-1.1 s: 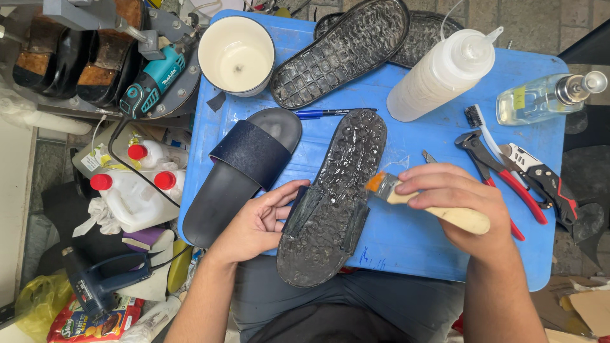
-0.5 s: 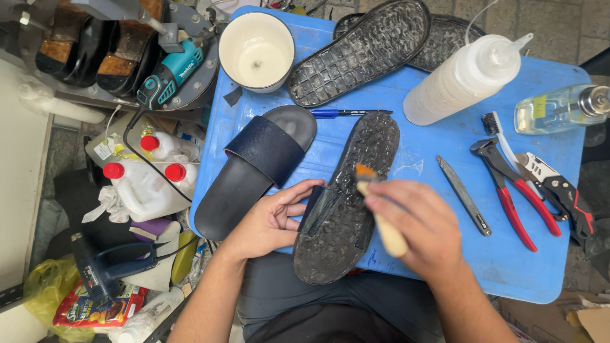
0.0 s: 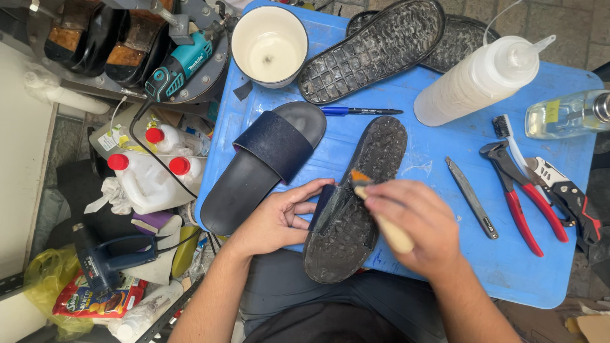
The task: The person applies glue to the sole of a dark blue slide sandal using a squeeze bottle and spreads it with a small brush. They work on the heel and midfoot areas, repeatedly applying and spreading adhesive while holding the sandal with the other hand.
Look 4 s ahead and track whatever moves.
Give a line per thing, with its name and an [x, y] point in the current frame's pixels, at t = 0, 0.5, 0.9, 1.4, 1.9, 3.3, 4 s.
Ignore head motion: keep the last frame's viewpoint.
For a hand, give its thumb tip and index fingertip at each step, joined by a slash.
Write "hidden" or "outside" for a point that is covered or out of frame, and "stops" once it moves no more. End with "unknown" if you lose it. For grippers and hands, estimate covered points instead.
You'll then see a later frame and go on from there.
dark blue slide sandal with rough exposed underside: [355, 198] [356, 198] [358, 201] [362, 200] [358, 198] [359, 175] [372, 155]
small wooden brush with orange bristles: [383, 213] [383, 231] [436, 158] [443, 168] [406, 226] [500, 212] [422, 240]
left hand: [316, 236]/[330, 178] [317, 235]/[331, 178] [318, 238]/[333, 181] [319, 238]/[335, 183] [320, 237]/[332, 180] [325, 226]/[328, 171] [354, 216]/[341, 164]
right hand: [373, 215]/[372, 198] [374, 233]/[372, 218] [422, 154]/[428, 146] [427, 166]/[433, 156] [391, 230]/[392, 217] [511, 216]/[528, 199] [411, 244]/[454, 236]

